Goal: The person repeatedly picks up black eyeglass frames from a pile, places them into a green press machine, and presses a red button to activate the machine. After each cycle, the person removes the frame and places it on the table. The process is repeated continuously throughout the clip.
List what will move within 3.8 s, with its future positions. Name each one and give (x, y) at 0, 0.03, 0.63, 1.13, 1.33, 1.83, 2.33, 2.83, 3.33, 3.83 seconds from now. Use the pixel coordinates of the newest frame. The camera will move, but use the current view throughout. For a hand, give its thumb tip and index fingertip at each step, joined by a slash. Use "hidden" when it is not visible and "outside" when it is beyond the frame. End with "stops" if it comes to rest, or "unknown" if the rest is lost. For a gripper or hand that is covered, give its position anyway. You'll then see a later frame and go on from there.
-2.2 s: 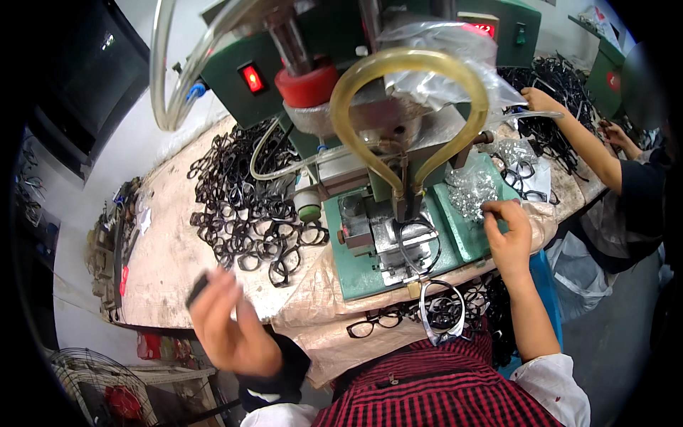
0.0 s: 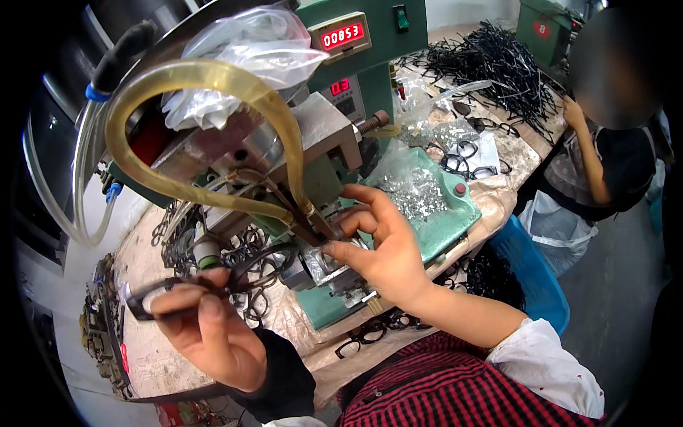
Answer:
black eyeglass frame: (219, 284) (221, 290) (239, 315) (368, 301) (371, 300) (371, 298) (371, 298) (371, 298) hidden hidden
black eyeglass frame: hidden hidden hidden hidden hidden hidden hidden (215, 307) (213, 263) (374, 298)
left hand: (202, 320)/(185, 308) (206, 306)/(189, 295) (246, 319)/(228, 316) (363, 308)/(368, 312) (365, 309)/(367, 311) (204, 354)/(193, 350) (240, 292)/(236, 286) (200, 319)/(197, 309) (174, 285)/(170, 267) (384, 317)/(370, 314)
right hand: (327, 252)/(338, 193) (329, 251)/(340, 192) (370, 265)/(348, 217) (447, 200)/(433, 180) (436, 224)/(431, 212) (436, 203)/(432, 195) (451, 220)/(450, 213) (344, 238)/(344, 194) (331, 244)/(332, 206) (442, 179)/(440, 153)

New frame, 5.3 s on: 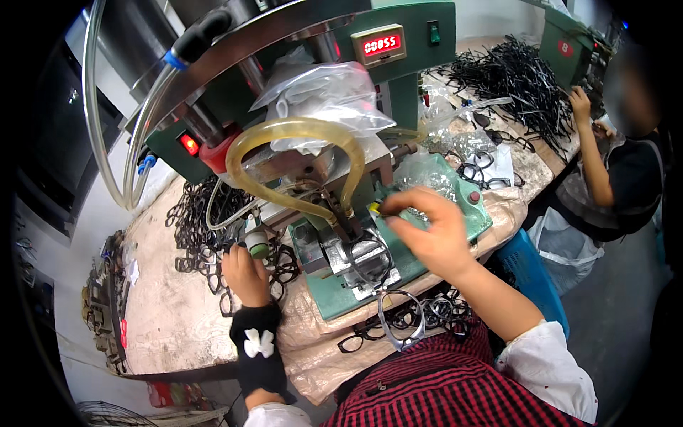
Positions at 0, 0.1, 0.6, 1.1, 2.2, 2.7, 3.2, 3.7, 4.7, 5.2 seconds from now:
black eyeglass frame: hidden (254, 275) (231, 261) (383, 290) (381, 291) (381, 291) hidden hidden hidden hidden
black eyeglass frame: hidden hidden hidden hidden (271, 270) (253, 274) (235, 271) (384, 289) stops
left hand: (249, 251)/(244, 246) (242, 262)/(239, 258) (224, 275)/(212, 272) (377, 301)/(382, 301) (269, 276)/(272, 268) (250, 274)/(247, 267) (237, 281)/(228, 269) (378, 300)/(384, 299) (264, 269)/(255, 278) (246, 266)/(245, 266)
right hand: (393, 221)/(388, 207) (368, 227)/(365, 203) (355, 247)/(355, 203) (465, 197)/(455, 184) (453, 213)/(451, 209) (366, 228)/(364, 196) (364, 254)/(358, 206) (460, 200)/(450, 185) (441, 214)/(436, 208) (400, 230)/(398, 214)

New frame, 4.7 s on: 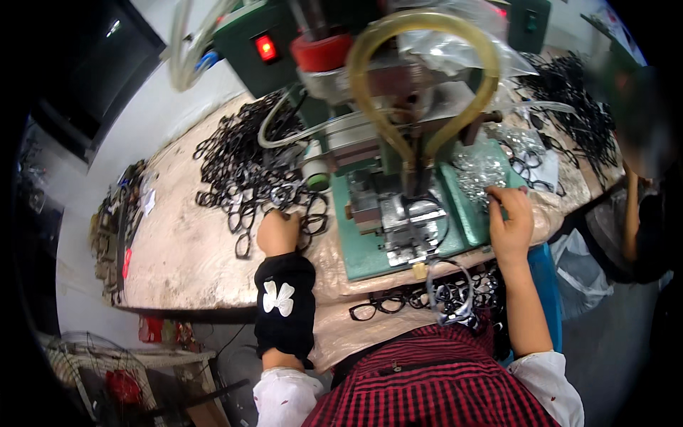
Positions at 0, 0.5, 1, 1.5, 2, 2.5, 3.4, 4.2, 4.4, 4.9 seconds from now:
black eyeglass frame: hidden (284, 213) (292, 175) (433, 257) (431, 263) (431, 259) (431, 259) hidden hidden hidden
black eyeglass frame: hidden hidden hidden hidden hidden (242, 229) (263, 240) (300, 191) (427, 267) (437, 259)
left hand: (296, 214)/(283, 221) (283, 204)/(283, 204) (283, 190)/(254, 166) (428, 268)/(434, 269) (424, 308)/(426, 287) (241, 221)/(238, 220) (273, 248)/(251, 224) (299, 199)/(276, 181) (416, 273)/(415, 275) (430, 273)/(435, 267)
right hand: (494, 199)/(492, 192) (464, 201)/(465, 183) (417, 193)/(428, 155) (510, 176)/(520, 144) (491, 214)/(495, 211) (493, 195)/(489, 184) (428, 193)/(438, 153) (429, 207)/(438, 161) (457, 199)/(459, 153) (496, 218)/(497, 211)

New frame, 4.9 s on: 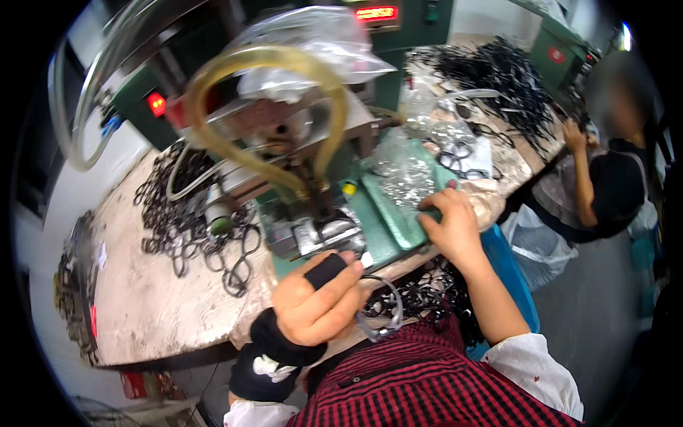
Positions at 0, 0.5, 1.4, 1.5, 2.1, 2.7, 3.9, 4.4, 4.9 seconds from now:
black eyeglass frame: hidden hidden (196, 273) (193, 270) (362, 272) (363, 275) (356, 274) hidden hidden
black eyeglass frame: hidden hidden hidden hidden hidden hidden (239, 263) (196, 200) (358, 273)
left hand: (360, 289)/(359, 285) (200, 265)/(193, 264) (196, 275)/(182, 260) (190, 269)/(174, 253) (349, 286)/(355, 290) (359, 317)/(360, 306) (230, 246)/(241, 247) (208, 209)/(194, 186) (343, 258)/(373, 267)
right hand: (428, 216)/(428, 209) (424, 192)/(422, 185) (336, 213)/(340, 172) (332, 214)/(336, 173) (427, 214)/(413, 201) (421, 214)/(422, 208) (345, 207)/(347, 171) (332, 216)/(336, 174) (427, 210)/(420, 199)

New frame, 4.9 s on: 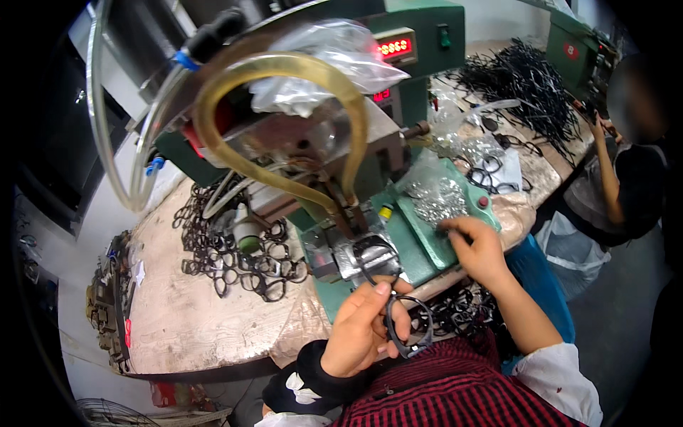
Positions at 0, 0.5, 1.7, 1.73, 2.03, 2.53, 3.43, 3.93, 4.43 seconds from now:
black eyeglass frame: hidden hidden hidden hidden (259, 308) (249, 251) (393, 291) (401, 290) (401, 290)
left hand: (379, 280)/(407, 286) (380, 284)/(403, 289) (237, 257)/(241, 253) (239, 262)/(246, 257) (272, 332)/(268, 298) (249, 266)/(238, 256) (385, 305)/(393, 299) (288, 346)/(282, 341) (276, 241)/(271, 241)
right hand: (458, 228)/(450, 218) (456, 232)/(462, 228) (464, 219)/(465, 214) (468, 221)/(469, 216) (458, 223)/(451, 216) (367, 241)/(374, 194) (468, 228)/(465, 219) (460, 217)/(461, 213) (471, 222)/(470, 215)

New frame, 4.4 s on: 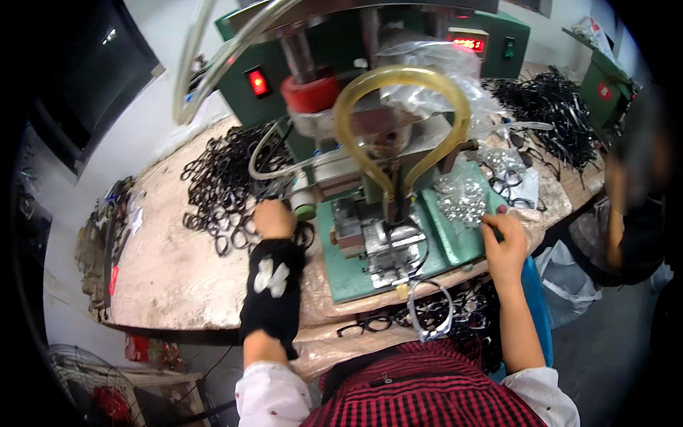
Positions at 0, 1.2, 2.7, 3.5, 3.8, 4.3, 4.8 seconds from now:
black eyeglass frame: hidden (249, 218) (407, 281) (407, 281) hidden hidden hidden
black eyeglass frame: hidden hidden hidden (275, 233) (277, 199) (423, 275) (415, 279)
left hand: (285, 211)/(280, 211) (271, 220)/(293, 185) (232, 251)/(228, 234) (268, 245)/(259, 236) (270, 213)/(250, 197) (408, 287)/(421, 287) (381, 338)/(390, 329)
right hand: (487, 227)/(487, 221) (409, 235)/(412, 185) (446, 220)/(446, 211) (407, 220)/(418, 185) (395, 224)/(402, 185) (489, 202)/(495, 177) (482, 230)/(487, 228)

